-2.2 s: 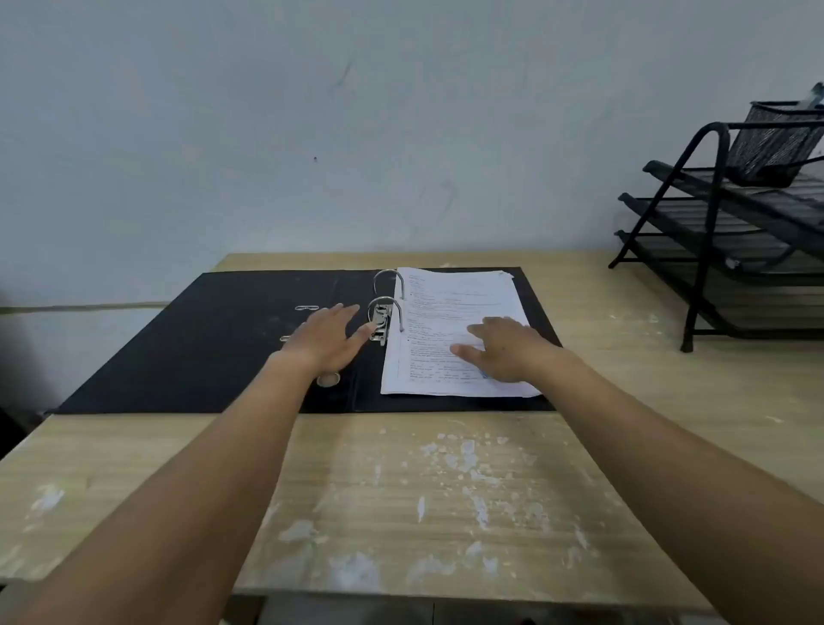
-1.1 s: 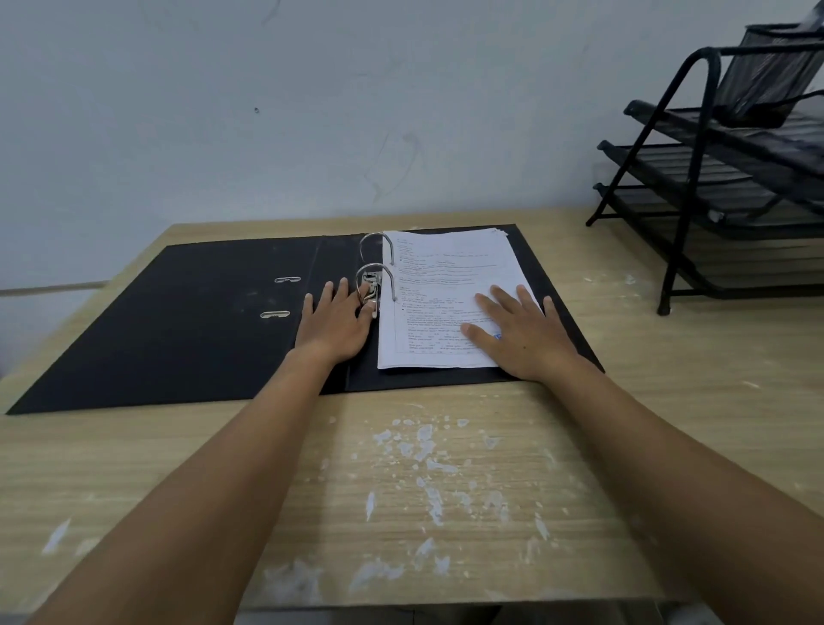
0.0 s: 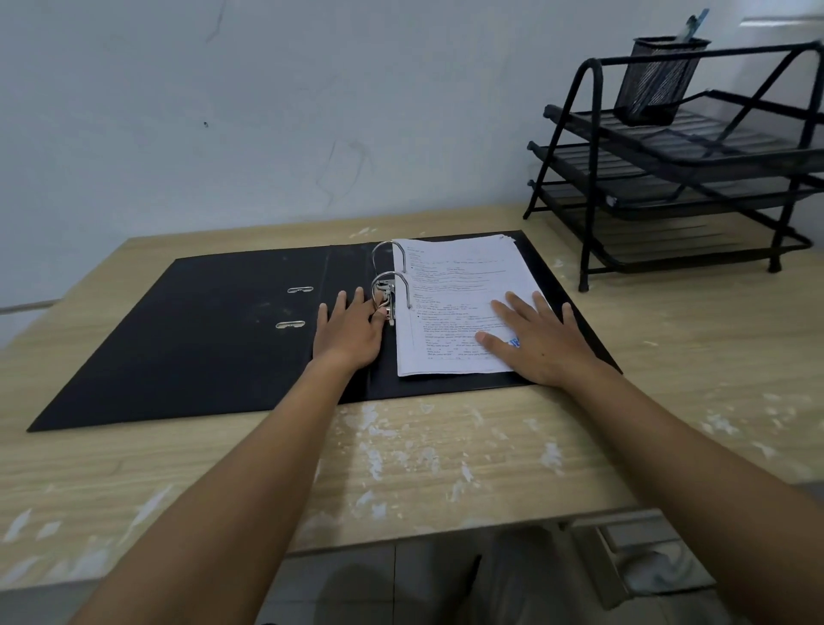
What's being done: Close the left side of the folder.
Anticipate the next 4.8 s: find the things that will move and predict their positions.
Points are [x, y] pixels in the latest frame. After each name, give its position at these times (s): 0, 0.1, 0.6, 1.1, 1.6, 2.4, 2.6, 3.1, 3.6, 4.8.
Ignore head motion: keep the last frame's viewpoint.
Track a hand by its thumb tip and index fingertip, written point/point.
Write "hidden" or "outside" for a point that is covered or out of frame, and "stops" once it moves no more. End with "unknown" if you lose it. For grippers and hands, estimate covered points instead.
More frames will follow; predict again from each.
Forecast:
left hand: [378, 309]/[378, 292] [383, 310]/[382, 293] [381, 312]/[381, 292] [386, 316]/[380, 295] [347, 339]/[318, 300] [106, 425]/[83, 406] [107, 417]/[83, 408] [90, 375]/[26, 368] [45, 345]/outside [120, 236]/[118, 215]
right hand: [479, 335]/[493, 299] [485, 340]/[498, 302] [485, 337]/[498, 299] [485, 338]/[497, 299] [417, 313]/[440, 273] [201, 425]/[235, 350] [209, 430]/[243, 356] [197, 432]/[239, 356] [250, 380]/[224, 332] [266, 369]/[259, 300]

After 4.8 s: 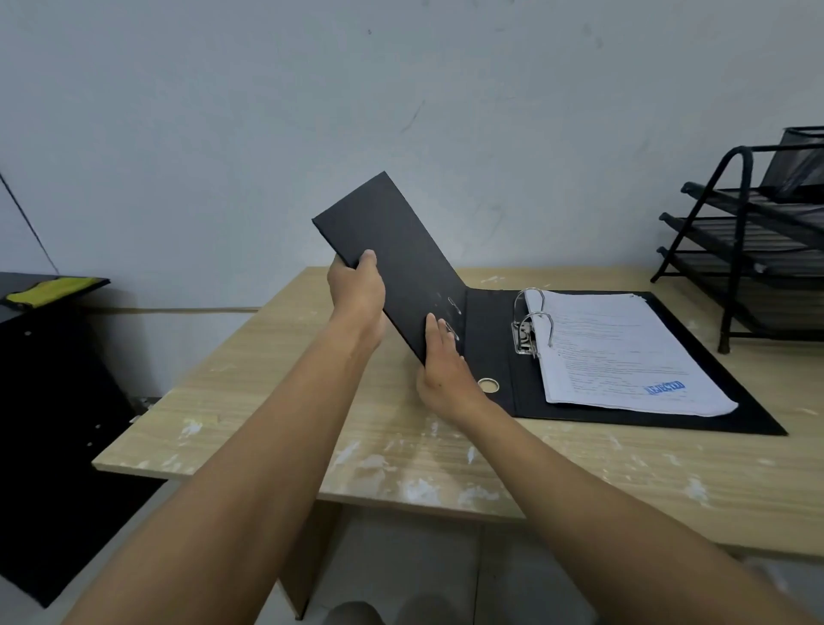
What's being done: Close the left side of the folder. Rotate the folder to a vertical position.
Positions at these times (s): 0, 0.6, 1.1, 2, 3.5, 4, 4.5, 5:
black lever arch binder: [496, 335] [510, 329] [534, 333] [594, 319] [602, 344] [605, 347] [602, 347] [591, 351]
left hand: [371, 257]/[377, 243] [418, 235]/[435, 225] [443, 276]/[450, 254] [564, 315]/[582, 265] [545, 365]/[597, 333] [553, 371]/[596, 338] [585, 347]/[557, 318] [569, 319]/[545, 297]
right hand: [432, 369]/[431, 316] [443, 360]/[455, 316] [458, 378]/[480, 313] [651, 275]/[626, 251] [741, 411]/[674, 354] [682, 425]/[669, 365] [652, 375]/[654, 358] [637, 350]/[643, 333]

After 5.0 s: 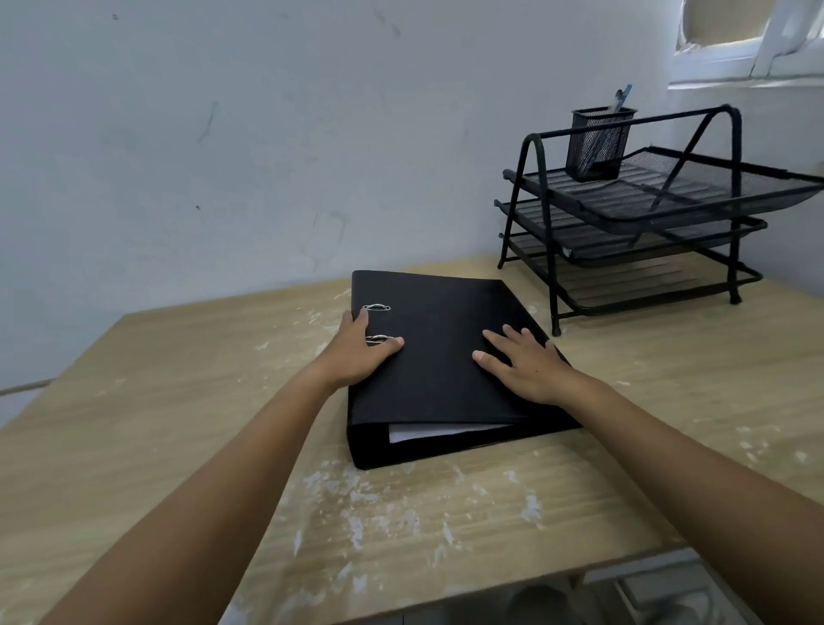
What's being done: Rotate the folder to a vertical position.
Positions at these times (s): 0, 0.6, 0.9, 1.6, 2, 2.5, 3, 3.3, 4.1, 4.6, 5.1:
black lever arch binder: [445, 356] [443, 358] [426, 362] [389, 371] [385, 369] [378, 362] [363, 361] [354, 358] [362, 351] stops
left hand: [404, 337]/[383, 313] [403, 330]/[393, 309] [382, 335]/[370, 313] [359, 354]/[327, 336] [338, 362]/[326, 328] [314, 403]/[325, 327] [317, 404]/[320, 327] [322, 408]/[315, 336] [338, 411]/[324, 340] [369, 412]/[361, 335] [368, 412]/[352, 332]
right hand: [475, 355]/[485, 331] [474, 350]/[481, 326] [460, 346]/[460, 324] [430, 323]/[425, 311] [405, 338]/[415, 323] [316, 437]/[371, 364] [356, 432]/[368, 348] [397, 423]/[383, 342] [411, 393]/[408, 327] [453, 356]/[497, 318] [451, 345]/[464, 332]

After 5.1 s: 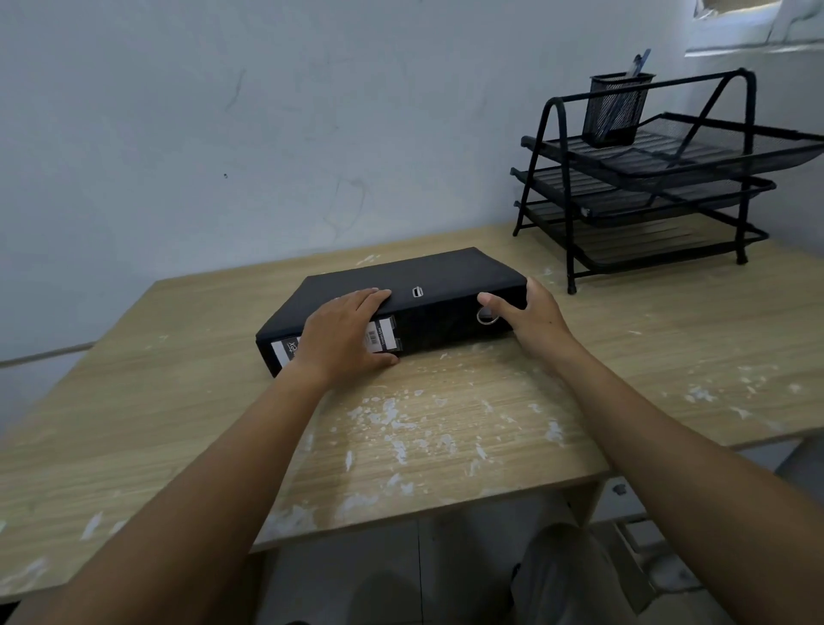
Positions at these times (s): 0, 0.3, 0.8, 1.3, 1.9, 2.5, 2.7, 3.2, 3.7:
black lever arch binder: [393, 303] [381, 275] [352, 230] [281, 232] [239, 248] [109, 230] [63, 225] [52, 244] [88, 231]
left hand: [402, 357]/[386, 286] [381, 335]/[357, 267] [373, 288]/[318, 240] [323, 290]/[265, 260] [314, 313]/[236, 289] [198, 303]/[116, 270] [160, 293]/[76, 265] [136, 299]/[55, 270] [156, 283]/[96, 263]
right hand: [479, 294]/[489, 285] [454, 238]/[474, 230] [358, 136]/[467, 91] [202, 181]/[302, 92] [149, 204]/[229, 114] [7, 186]/[64, 86] outside/[20, 89] outside/[8, 133] [13, 201]/[60, 136]

